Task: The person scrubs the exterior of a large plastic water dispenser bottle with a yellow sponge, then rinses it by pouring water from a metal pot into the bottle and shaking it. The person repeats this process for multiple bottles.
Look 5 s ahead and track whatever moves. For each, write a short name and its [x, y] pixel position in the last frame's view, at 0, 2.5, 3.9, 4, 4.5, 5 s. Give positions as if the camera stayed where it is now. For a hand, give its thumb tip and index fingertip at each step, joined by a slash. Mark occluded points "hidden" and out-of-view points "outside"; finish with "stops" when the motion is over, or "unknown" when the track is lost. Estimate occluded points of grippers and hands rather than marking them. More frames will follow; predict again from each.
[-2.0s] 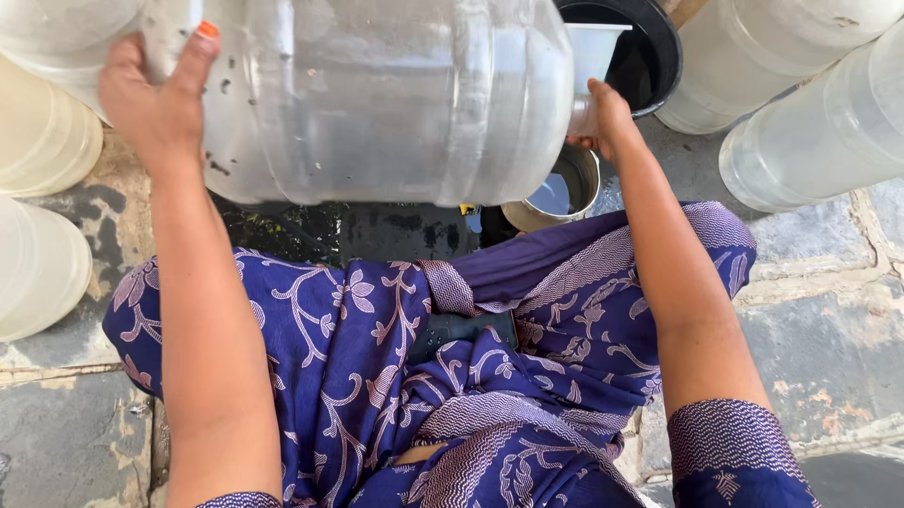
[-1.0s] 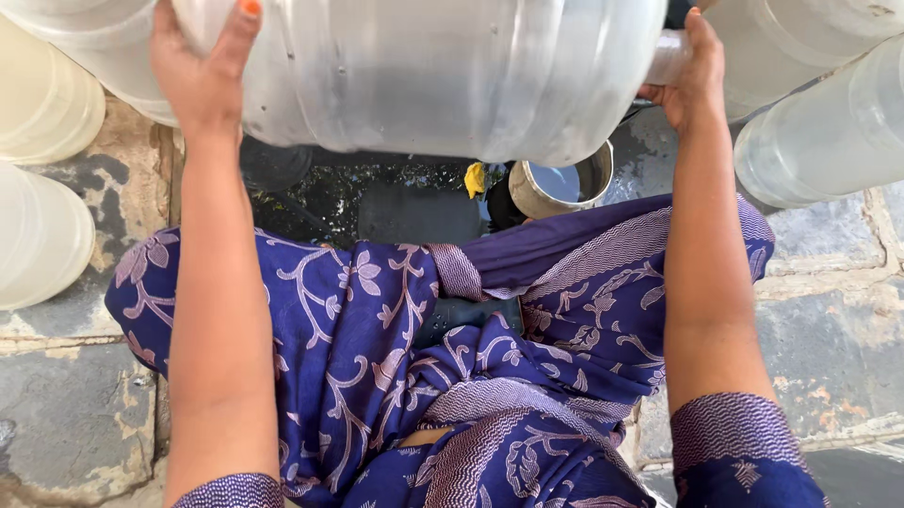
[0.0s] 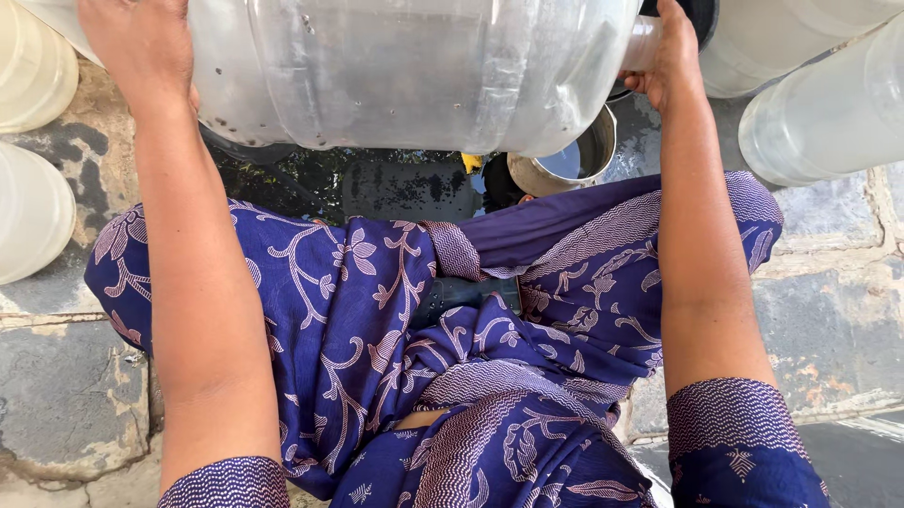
large clear plastic water bottle: [403, 45] [409, 3] [419, 10] [401, 22] [414, 2] [406, 6]
right hand: outside/[626, 29] outside [691, 13]/[650, 8] [655, 28]/[616, 39] [715, 2]/outside outside

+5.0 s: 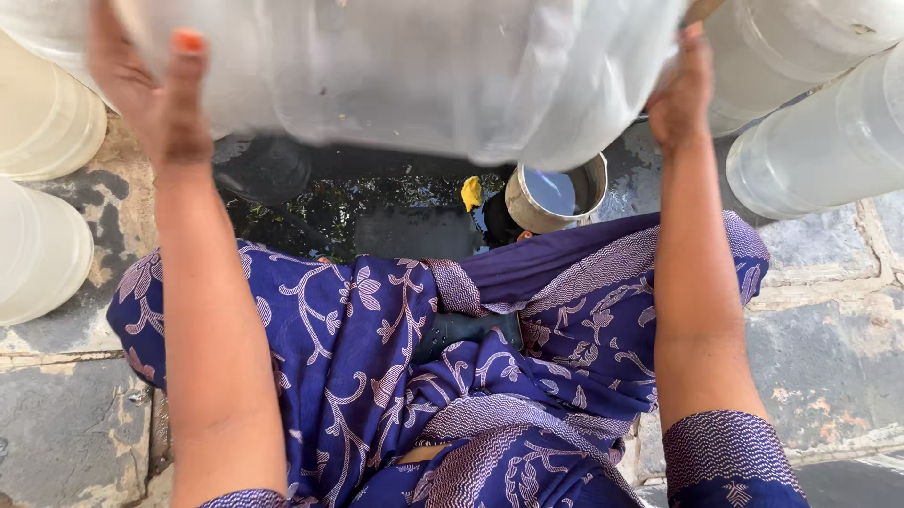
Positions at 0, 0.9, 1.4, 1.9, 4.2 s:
large clear plastic water bottle: [407, 49] [414, 81] [420, 89] [407, 98] [390, 103]
left hand: [184, 40]/outside [168, 31]/[169, 20] unknown
right hand: [690, 32]/[659, 21] [652, 48]/[621, 60] [649, 52]/[614, 65] [632, 57]/[605, 76] [614, 67]/[592, 95]

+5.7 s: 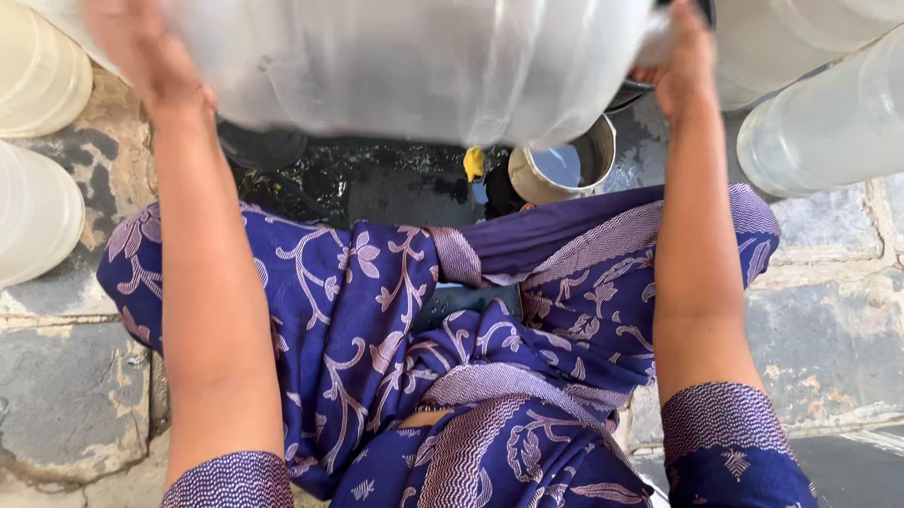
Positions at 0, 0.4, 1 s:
large clear plastic water bottle: [403, 42] [425, 32] [423, 36]
right hand: [691, 2]/[656, 14] outside outside

